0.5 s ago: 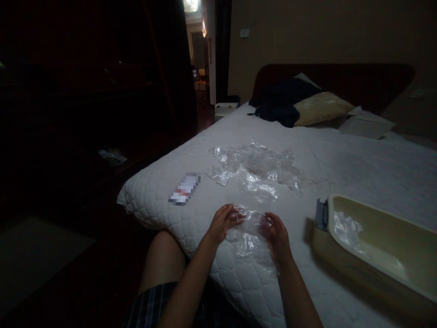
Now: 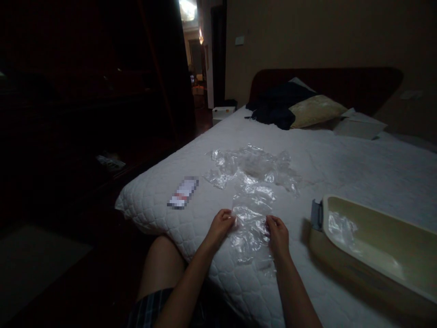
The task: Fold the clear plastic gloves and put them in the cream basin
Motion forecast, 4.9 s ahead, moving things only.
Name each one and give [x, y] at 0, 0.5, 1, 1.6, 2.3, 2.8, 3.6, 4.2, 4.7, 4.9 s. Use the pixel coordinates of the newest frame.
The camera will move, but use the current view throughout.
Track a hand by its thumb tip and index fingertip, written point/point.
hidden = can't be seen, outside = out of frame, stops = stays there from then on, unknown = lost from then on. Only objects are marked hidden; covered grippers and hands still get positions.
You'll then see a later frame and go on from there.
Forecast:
clear plastic glove: [251, 231] [246, 228] [248, 235] [248, 235] [241, 237] [245, 233] [243, 226] stops
left hand: [236, 217]/[232, 212] [227, 218]/[227, 215] [229, 243]/[236, 232] [229, 252]/[239, 244] [213, 238]/[215, 237] [230, 245]/[233, 235] [225, 238]/[229, 226] [226, 243]/[229, 229] [224, 243]/[229, 224] [220, 241]/[227, 222]
right hand: [268, 216]/[267, 218] [265, 216]/[269, 215] [270, 243]/[271, 243] [258, 258]/[257, 257] [261, 250]/[263, 249] [256, 231]/[256, 228] [238, 252]/[240, 243] [246, 242]/[246, 236] [244, 241]/[249, 239] [245, 250]/[249, 249]

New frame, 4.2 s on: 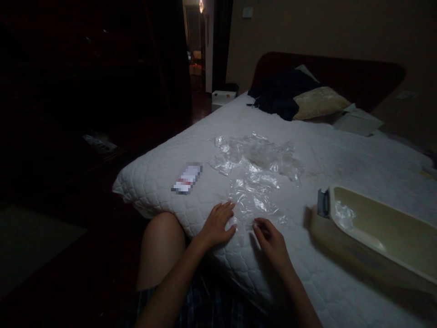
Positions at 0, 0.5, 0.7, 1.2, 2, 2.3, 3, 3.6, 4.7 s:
clear plastic glove: [251, 211] [252, 211] [250, 213] [247, 212] [252, 225] [249, 225] [250, 224] stops
left hand: [234, 226]/[237, 214] [232, 227]/[238, 209] [229, 225]/[236, 208] [232, 218]/[233, 207] [227, 227]/[233, 218] [218, 215]/[226, 216] [216, 217]/[226, 216] [229, 219]/[230, 218] [232, 219]/[230, 216]
right hand: [256, 227]/[254, 221] [256, 225]/[258, 224] [256, 233]/[257, 232] [261, 228]/[266, 212] [283, 249]/[285, 233] [268, 248]/[266, 241] [229, 236]/[224, 235] [250, 224]/[248, 224] [251, 221]/[246, 219]

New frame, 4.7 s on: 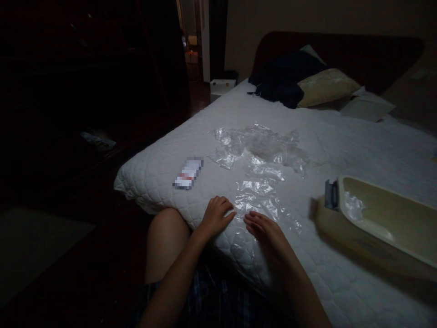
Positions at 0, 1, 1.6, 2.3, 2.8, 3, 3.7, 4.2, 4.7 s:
clear plastic glove: [255, 215] [269, 218] [262, 213] [268, 219] [268, 219] [268, 219] [265, 216] [263, 215] [257, 213]
left hand: [236, 213]/[234, 211] [258, 215]/[256, 215] [303, 235]/[301, 234] [276, 213]/[275, 215] [265, 208]/[265, 211] [263, 207]/[263, 211] [277, 221]/[279, 215] [269, 220]/[266, 220] [236, 190]/[235, 193]
right hand: [255, 216]/[250, 213] [318, 228]/[312, 224] [333, 234]/[330, 230] [330, 233]/[327, 229] [330, 235]/[325, 229] [325, 233]/[319, 228] [293, 211]/[283, 208] [292, 211]/[283, 209] [289, 203]/[286, 200]

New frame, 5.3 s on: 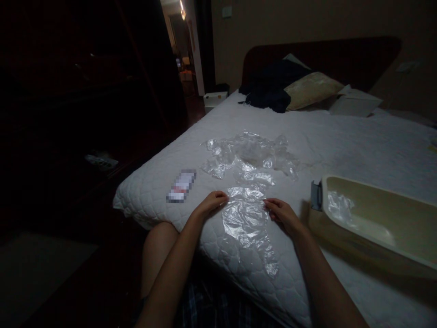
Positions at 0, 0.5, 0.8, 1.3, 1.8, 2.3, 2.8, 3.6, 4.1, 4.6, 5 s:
clear plastic glove: [246, 222] [247, 221] [248, 227] [249, 231] stops
left hand: [229, 199]/[228, 200] [230, 203]/[231, 199] [230, 202]/[230, 200] [229, 203]/[230, 201] [223, 199]/[224, 197] [234, 202]/[239, 203] [225, 201]/[229, 202] [230, 214]/[228, 211] [229, 218]/[230, 210] [230, 212]/[230, 212] [230, 214]/[230, 211]
right hand: [265, 202]/[264, 202] [268, 205]/[266, 201] [268, 205]/[266, 202] [270, 206]/[267, 203] [275, 204]/[271, 201] [257, 203]/[254, 202] [278, 208]/[275, 206] [268, 220]/[269, 220] [269, 220]/[269, 219] [269, 216]/[268, 216] [267, 218]/[268, 215]

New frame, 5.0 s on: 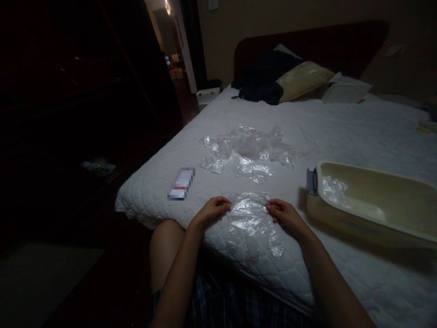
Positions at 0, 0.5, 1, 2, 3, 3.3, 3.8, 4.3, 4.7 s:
clear plastic glove: [251, 222] [251, 223] [250, 228] [250, 229] [248, 227] [248, 227] [249, 223] [248, 212] [248, 211]
left hand: [231, 206]/[231, 204] [229, 207]/[230, 204] [229, 207]/[229, 206] [233, 211]/[235, 209] [223, 206]/[227, 207] [224, 207]/[222, 213] [232, 212]/[228, 206] [234, 205]/[233, 200] [236, 203]/[233, 200]
right hand: [267, 207]/[268, 205] [268, 208]/[267, 205] [270, 209]/[268, 207] [265, 214]/[263, 212] [271, 208]/[269, 207] [274, 213]/[275, 214] [267, 215]/[271, 215] [268, 204]/[270, 204] [268, 207]/[269, 202]

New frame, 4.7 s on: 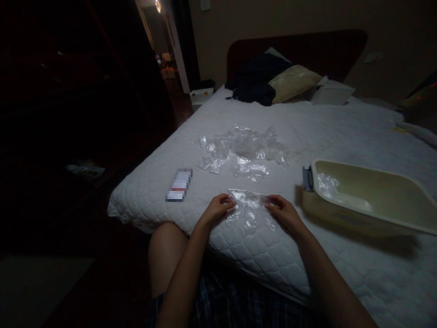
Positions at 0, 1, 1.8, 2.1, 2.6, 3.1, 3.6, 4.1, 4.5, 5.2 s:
clear plastic glove: [248, 210] [249, 211] [249, 218] [250, 218] [251, 217] [246, 219] [245, 222] [243, 222] [249, 219] [248, 212]
left hand: [236, 202]/[233, 199] [235, 208]/[233, 199] [233, 208]/[233, 206] [233, 209]/[236, 209] [228, 217]/[237, 213] [247, 228]/[248, 228] [242, 224]/[244, 226] [225, 210]/[227, 211] [225, 209]/[227, 205] [235, 222]/[234, 223]
right hand: [267, 205]/[267, 199] [268, 208]/[270, 206] [270, 209]/[269, 207] [274, 210]/[272, 211] [279, 211]/[273, 211] [257, 212]/[252, 206] [257, 211]/[253, 209] [269, 212]/[263, 211] [272, 217]/[272, 215] [260, 214]/[253, 208]

